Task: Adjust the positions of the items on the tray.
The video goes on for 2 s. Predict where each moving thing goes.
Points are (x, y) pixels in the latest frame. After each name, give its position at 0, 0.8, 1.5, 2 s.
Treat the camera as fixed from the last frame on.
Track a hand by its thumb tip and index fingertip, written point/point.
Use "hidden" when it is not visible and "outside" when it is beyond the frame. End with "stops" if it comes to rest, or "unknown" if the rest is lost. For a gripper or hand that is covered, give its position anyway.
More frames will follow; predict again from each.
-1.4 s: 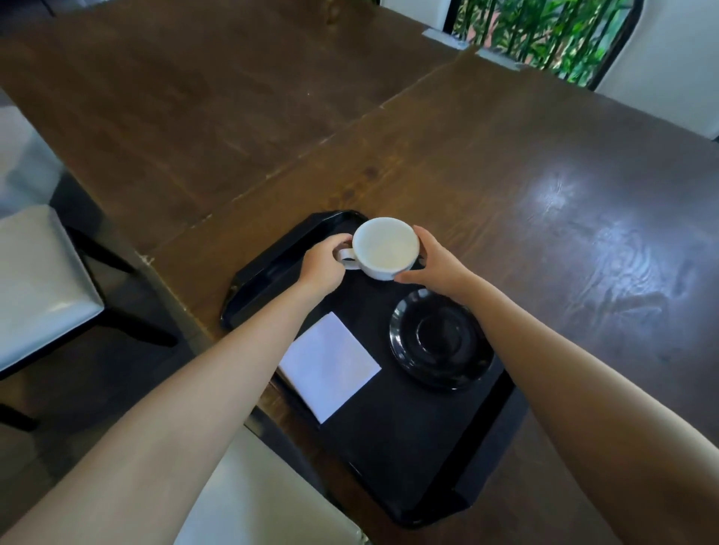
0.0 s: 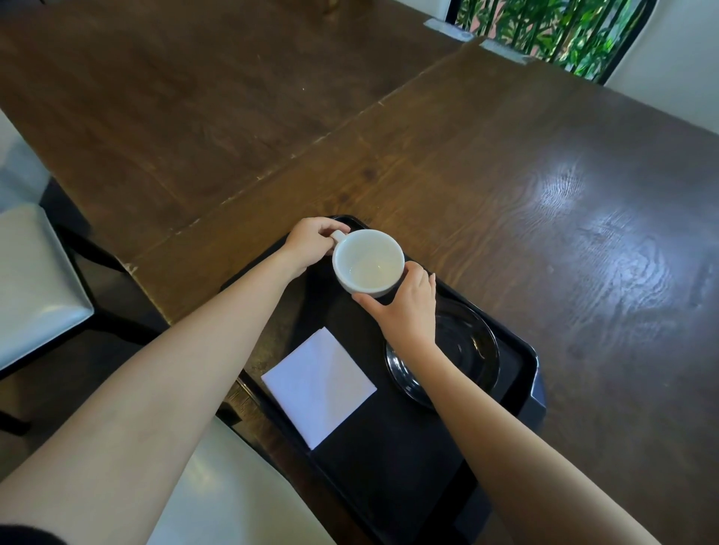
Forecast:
black glossy saucer: (445, 351) (439, 353) (448, 366) (448, 366)
left hand: (334, 238)/(347, 226) (383, 338)/(393, 324) (322, 364)/(325, 323) (330, 388)/(322, 339)
right hand: (358, 291)/(402, 262) (500, 363)/(489, 332) (380, 417)/(383, 380) (342, 437)/(353, 384)

